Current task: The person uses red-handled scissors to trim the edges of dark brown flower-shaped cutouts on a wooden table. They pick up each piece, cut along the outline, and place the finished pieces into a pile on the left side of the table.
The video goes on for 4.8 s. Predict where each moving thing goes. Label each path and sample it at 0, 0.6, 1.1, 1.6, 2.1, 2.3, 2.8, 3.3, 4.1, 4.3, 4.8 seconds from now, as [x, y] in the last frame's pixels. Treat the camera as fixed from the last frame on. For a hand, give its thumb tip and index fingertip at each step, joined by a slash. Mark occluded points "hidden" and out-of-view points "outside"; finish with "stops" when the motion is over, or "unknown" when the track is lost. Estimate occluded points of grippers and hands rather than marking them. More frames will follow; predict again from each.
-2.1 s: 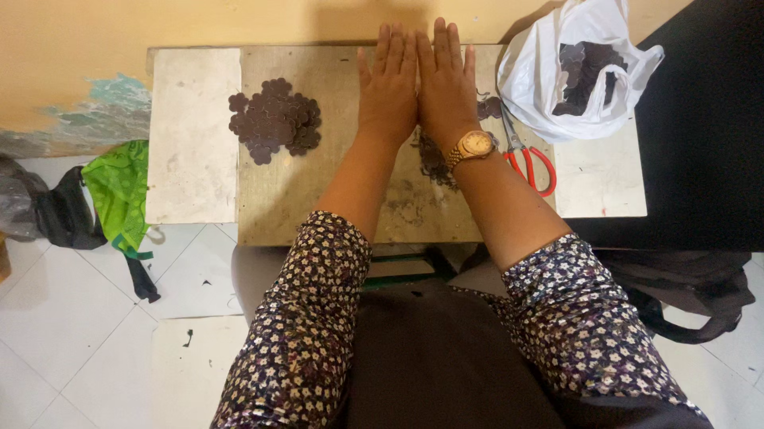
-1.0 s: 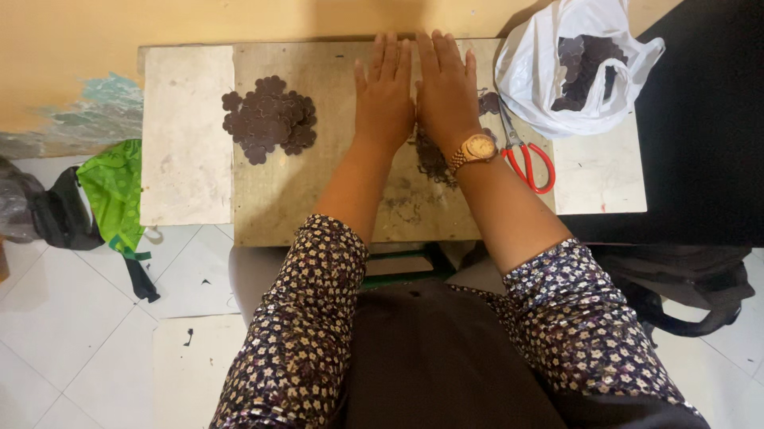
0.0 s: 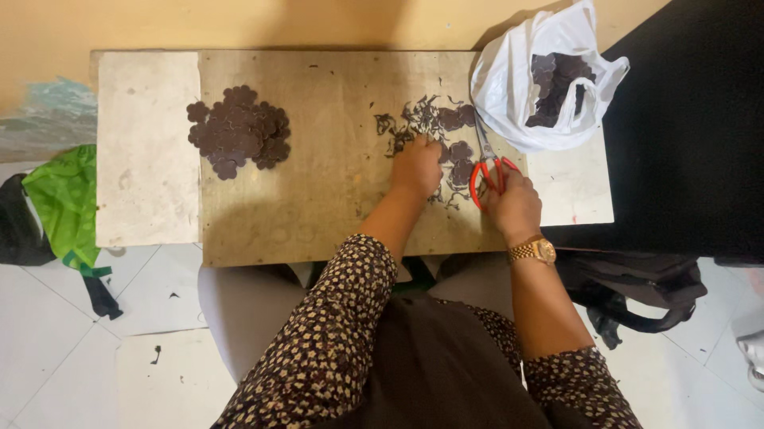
red-handled scissors: [487, 156] [490, 199] stops
handful of dark brown flower cutouts: hidden hidden [562, 63] [573, 74] [513, 112] [459, 136] [447, 160] [433, 156] stops
left hand: [443, 156]/[443, 144] [433, 162]/[430, 133] [433, 158]/[429, 129] [435, 151]/[426, 132] [435, 140]/[425, 141] [426, 153]/[417, 139] [424, 160]/[417, 140] [367, 136]/[370, 125] [584, 352]/[557, 297] [586, 316]/[553, 291] [507, 193]/[501, 186]
right hand: [483, 178]/[497, 159] [532, 66]/[552, 19] [528, 61]/[535, 32] [563, 61]/[580, 29] [500, 121]/[528, 92] [446, 151]/[462, 108] [450, 190]/[457, 169] [338, 272]/[340, 272] [379, 154]/[383, 149] [422, 141]/[425, 138] [446, 122]/[441, 112]

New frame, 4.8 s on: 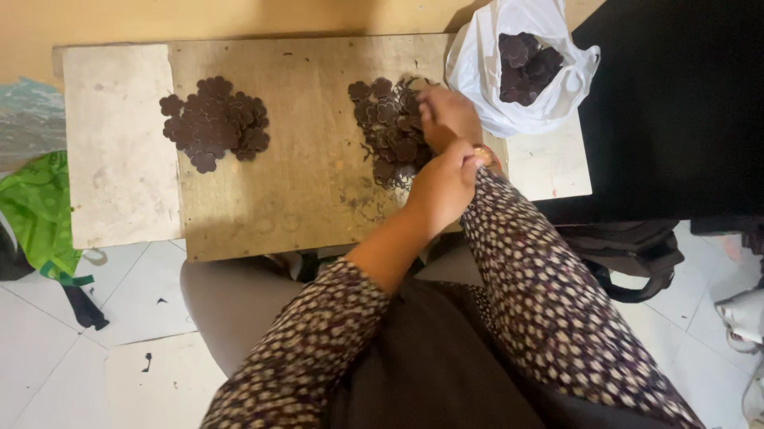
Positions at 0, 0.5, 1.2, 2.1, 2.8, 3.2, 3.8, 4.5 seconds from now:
red-handled scissors: [464, 157] [464, 157] [465, 132] [468, 112] [428, 135] [392, 172] [378, 216] [365, 164]
single dark brown flower cutout: hidden hidden [411, 137] [419, 120] [400, 93] [388, 96] [374, 123] [377, 104]
left hand: [484, 161]/[478, 156] [484, 244]/[480, 236] [418, 140]/[410, 123] [410, 136]/[414, 109] [394, 101]/[397, 94] [384, 101]/[390, 102] [369, 131]/[375, 126] [372, 109]/[373, 108]
right hand: [421, 95]/[415, 85] [430, 91]/[434, 90] [456, 161]/[469, 130] [453, 140]/[454, 142] [421, 162]/[415, 154] [399, 180]/[389, 180] [399, 194]/[379, 206] [392, 178]/[372, 179]

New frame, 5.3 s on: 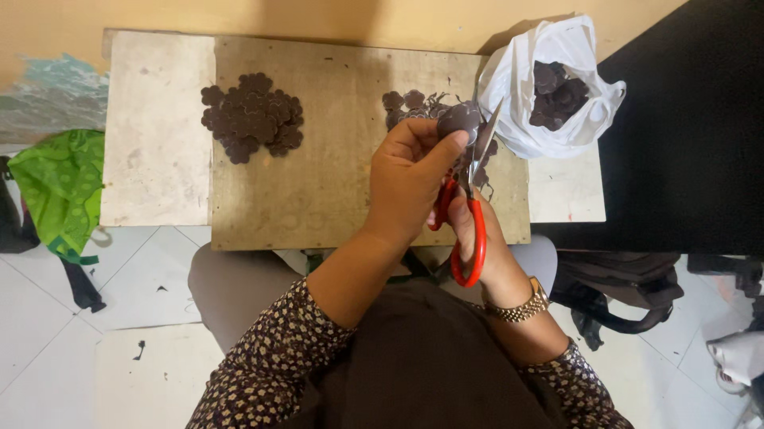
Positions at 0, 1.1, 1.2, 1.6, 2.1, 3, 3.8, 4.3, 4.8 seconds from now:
red-handled scissors: [469, 193] [462, 176] [463, 170] [462, 170] [469, 171] [472, 178] [472, 181] [465, 184] [461, 183]
single dark brown flower cutout: [460, 124] [457, 109] [459, 107] [457, 106] [468, 108] [466, 111] [465, 117] [453, 120] [451, 120]
left hand: [459, 134]/[451, 131] [452, 121]/[449, 118] [452, 118]/[452, 113] [451, 117]/[445, 116] [462, 123]/[456, 123] [459, 123]/[452, 127] [457, 132]/[451, 133] [446, 133]/[440, 134] [447, 129]/[436, 122]
right hand: [463, 204]/[429, 191] [455, 182]/[427, 180] [455, 178]/[429, 174] [451, 176]/[428, 173] [462, 176]/[434, 174] [470, 180]/[443, 191] [469, 188]/[445, 194] [459, 188]/[443, 199] [450, 189]/[438, 195]

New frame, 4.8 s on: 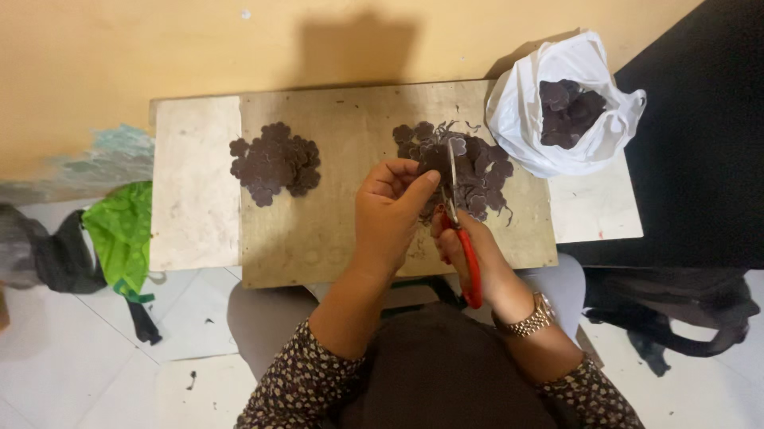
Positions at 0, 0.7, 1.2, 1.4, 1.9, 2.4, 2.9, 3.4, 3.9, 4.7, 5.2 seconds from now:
red-handled scissors: [454, 222] [464, 225] [465, 219] [466, 218] [469, 210] [480, 218] [481, 218] [479, 216] [475, 216] [471, 217] [467, 218]
single dark brown flower cutout: [434, 166] [442, 165] [443, 162] [447, 159] [453, 151] [460, 157] [465, 169] [462, 174] [454, 170] [438, 167] [427, 161]
left hand: [430, 174]/[421, 168] [441, 175]/[431, 173] [441, 172]/[433, 169] [443, 170]/[435, 168] [451, 162]/[444, 159] [457, 169]/[456, 173] [470, 173]/[465, 170] [467, 176]/[458, 180] [455, 172]/[452, 170] [444, 169]/[445, 170] [434, 160]/[434, 160]
right hand: [440, 230]/[435, 233] [452, 236]/[446, 238] [454, 230]/[446, 235] [458, 227]/[447, 236] [465, 228]/[441, 226] [486, 235]/[446, 226] [484, 237]/[441, 217] [477, 230]/[444, 219] [467, 224]/[451, 230] [463, 223]/[452, 238] [453, 223]/[454, 240]

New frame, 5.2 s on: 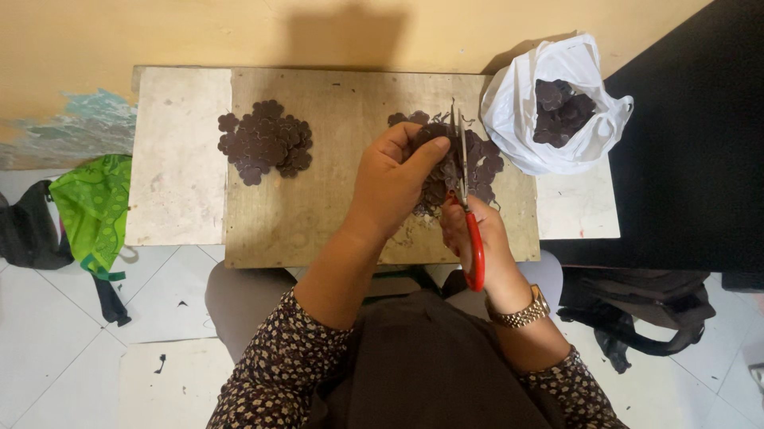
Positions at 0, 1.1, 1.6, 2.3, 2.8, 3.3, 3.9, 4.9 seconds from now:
red-handled scissors: [464, 203] [457, 201] [456, 203] [451, 206] stops
single dark brown flower cutout: [432, 141] [431, 147] [427, 145] [423, 144] [425, 154] [423, 155] [419, 156] [424, 161]
left hand: [439, 140]/[439, 140] [439, 149]/[439, 152] [436, 151]/[436, 148] [429, 153]/[424, 136] [429, 163]/[425, 146] [429, 163]/[423, 144] [421, 164]/[412, 135] [426, 165]/[422, 162]
right hand: [451, 207]/[450, 224] [452, 207]/[437, 226] [449, 205]/[439, 226] [441, 209]/[437, 228] [438, 217]/[431, 228] [444, 218]/[436, 231] [435, 221]/[438, 238] [448, 224]/[432, 232]

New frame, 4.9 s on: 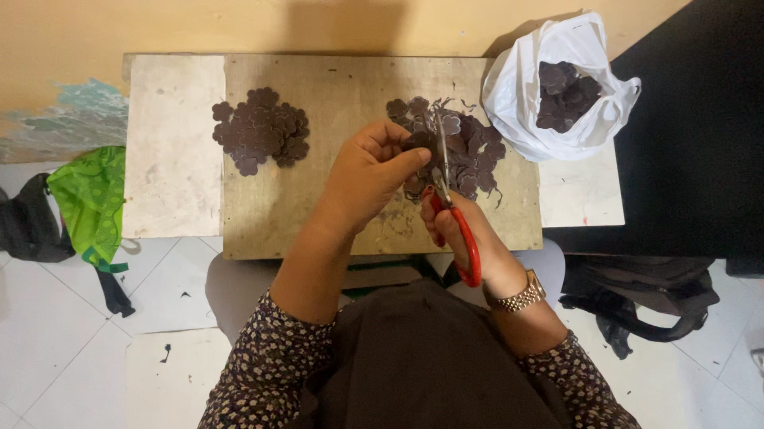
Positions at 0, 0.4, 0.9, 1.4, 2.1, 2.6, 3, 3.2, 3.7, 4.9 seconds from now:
single dark brown flower cutout: [420, 148] [430, 151] [432, 151] [421, 149] [408, 152] stops
left hand: [422, 153]/[418, 149] [433, 163]/[430, 152] [435, 158]/[433, 153] [424, 150]/[425, 151] [414, 154]/[415, 151] [412, 160]/[412, 157] [413, 159]/[412, 158] [412, 165]/[412, 155] [408, 161]/[410, 167] [403, 161]/[408, 167]
right hand: [445, 214]/[429, 222] [458, 211]/[427, 216] [444, 201]/[435, 216] [440, 200]/[433, 216] [433, 213]/[420, 218] [429, 219]/[422, 224] [431, 214]/[431, 230] [431, 213]/[432, 228] [427, 219]/[426, 228] [427, 220]/[430, 233]

